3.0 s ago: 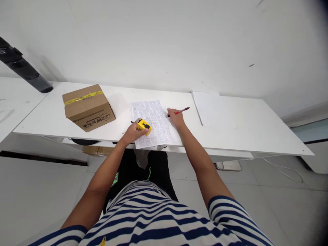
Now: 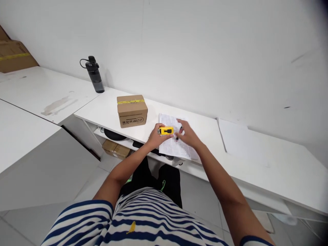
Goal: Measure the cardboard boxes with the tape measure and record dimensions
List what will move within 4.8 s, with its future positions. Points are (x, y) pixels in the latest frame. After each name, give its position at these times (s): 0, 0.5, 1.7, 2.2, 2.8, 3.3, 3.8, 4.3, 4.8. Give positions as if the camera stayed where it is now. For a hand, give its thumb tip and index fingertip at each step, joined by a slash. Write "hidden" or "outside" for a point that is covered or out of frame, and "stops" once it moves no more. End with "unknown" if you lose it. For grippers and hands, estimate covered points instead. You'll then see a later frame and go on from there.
small cardboard box with yellow tape: (132, 111) (132, 111) (132, 111) (132, 111) (132, 111) (112, 109) (131, 112) (146, 126) (147, 127)
yellow tape measure: (166, 131) (149, 119) (133, 120) (133, 117) (145, 116) (149, 127) (151, 123) (142, 102) (149, 106)
left hand: (174, 135)/(165, 127) (143, 120)/(140, 128) (132, 93)/(129, 97) (134, 95)/(129, 100) (143, 101)/(141, 108) (110, 121)/(104, 110) (122, 100)/(123, 99) (144, 113)/(144, 110) (141, 112)/(138, 105)
right hand: (176, 132)/(176, 120) (152, 123)/(149, 114) (127, 121)/(130, 110) (128, 119)/(130, 109) (139, 119)/(147, 106) (147, 124)/(153, 126) (150, 121)/(157, 118) (138, 102)/(139, 94) (146, 107)/(145, 101)

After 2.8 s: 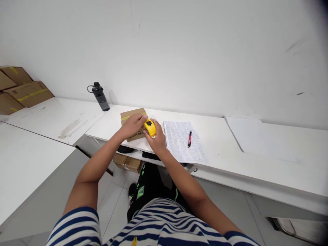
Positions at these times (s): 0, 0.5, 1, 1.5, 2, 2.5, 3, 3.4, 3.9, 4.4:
small cardboard box with yellow tape: (134, 124) (120, 125) (137, 125) (152, 137) (154, 137) (155, 131) (154, 136) stops
yellow tape measure: (150, 128) (156, 137) (156, 133) (146, 115) (153, 117) (179, 117) (142, 117) (153, 118) (161, 118) (143, 115)
left hand: (146, 114)/(146, 121) (119, 136)/(113, 127) (127, 116)/(128, 114) (149, 125)/(148, 121) (146, 124)/(142, 118) (146, 122)/(143, 116) (147, 124)/(139, 120) (147, 124)/(140, 120) (147, 123)/(145, 119) (147, 123)/(137, 117)
right hand: (144, 132)/(150, 118) (154, 134)/(160, 135) (156, 132)/(162, 127) (142, 116)/(142, 108) (150, 119)/(148, 113) (174, 117)/(173, 112) (138, 118)/(136, 113) (148, 120)/(145, 115) (158, 120)/(155, 115) (140, 116)/(138, 111)

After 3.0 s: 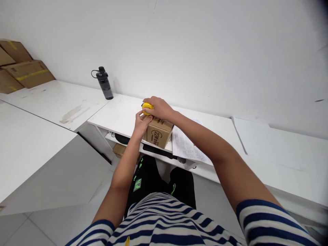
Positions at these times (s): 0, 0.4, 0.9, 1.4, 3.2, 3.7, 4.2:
yellow tape measure: (148, 108) (159, 111) (169, 111) (149, 106) (189, 123) (168, 112) (150, 107)
left hand: (152, 116)/(144, 111) (152, 116)/(145, 111) (152, 115)/(151, 110) (153, 115)/(142, 108) (149, 117)/(152, 112) (146, 116)/(151, 112) (145, 115)/(141, 106)
right hand: (144, 109)/(142, 104) (155, 111)/(152, 107) (165, 113)/(162, 107) (146, 107)/(144, 101) (187, 124)/(181, 117) (165, 113)/(163, 106) (148, 108)/(147, 98)

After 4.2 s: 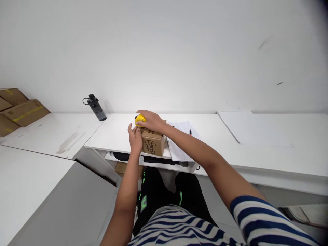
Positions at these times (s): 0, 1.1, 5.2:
yellow tape measure: (140, 120) (194, 157) (186, 125)
red and black pen: (191, 133) (191, 133) (200, 131)
left hand: (138, 129)/(133, 122) (203, 159)/(194, 155) (187, 130)/(183, 131)
right hand: (138, 122)/(136, 114) (210, 161)/(204, 152) (208, 128)/(201, 123)

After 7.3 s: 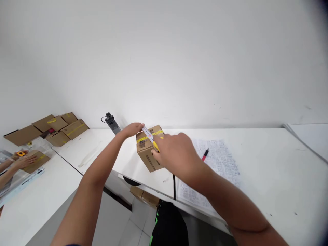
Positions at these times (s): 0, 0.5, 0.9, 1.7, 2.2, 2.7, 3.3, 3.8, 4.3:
small cardboard box with yellow tape: (151, 148) (151, 148) (151, 148) (153, 152) (153, 151) (152, 153) (140, 156) stops
yellow tape measure: (156, 146) (154, 143) (164, 114) (152, 130) (152, 131) (147, 134) (142, 143) (140, 140) (157, 141)
left hand: (147, 124)/(142, 130) (149, 124)/(144, 132) (159, 113)/(154, 124) (146, 156)/(140, 133) (146, 156)/(141, 133) (142, 157)/(138, 135) (126, 144)/(129, 140) (132, 141)/(129, 146) (129, 144)/(129, 148)
right hand: (157, 149)/(159, 147) (154, 145)/(155, 144) (176, 117)/(168, 109) (149, 131)/(146, 123) (150, 130)/(146, 123) (147, 135)/(142, 128) (142, 150)/(136, 148) (140, 146)/(132, 132) (155, 142)/(150, 140)

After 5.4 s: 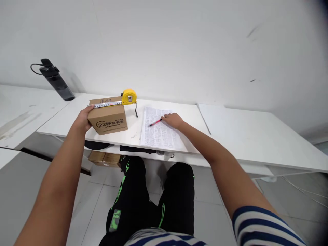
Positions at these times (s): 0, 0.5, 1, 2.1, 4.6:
small cardboard box with yellow tape: (108, 115) (109, 113) (110, 113) (110, 113) (98, 118)
yellow tape measure: (129, 97) (128, 95) (127, 95) (127, 95) (107, 119)
red and black pen: (156, 122) (190, 115) (190, 120) (189, 120) (160, 127)
right hand: (169, 120)/(163, 118) (180, 119)/(180, 118) (178, 119)/(180, 127) (178, 121)/(182, 127) (101, 122)/(104, 110)

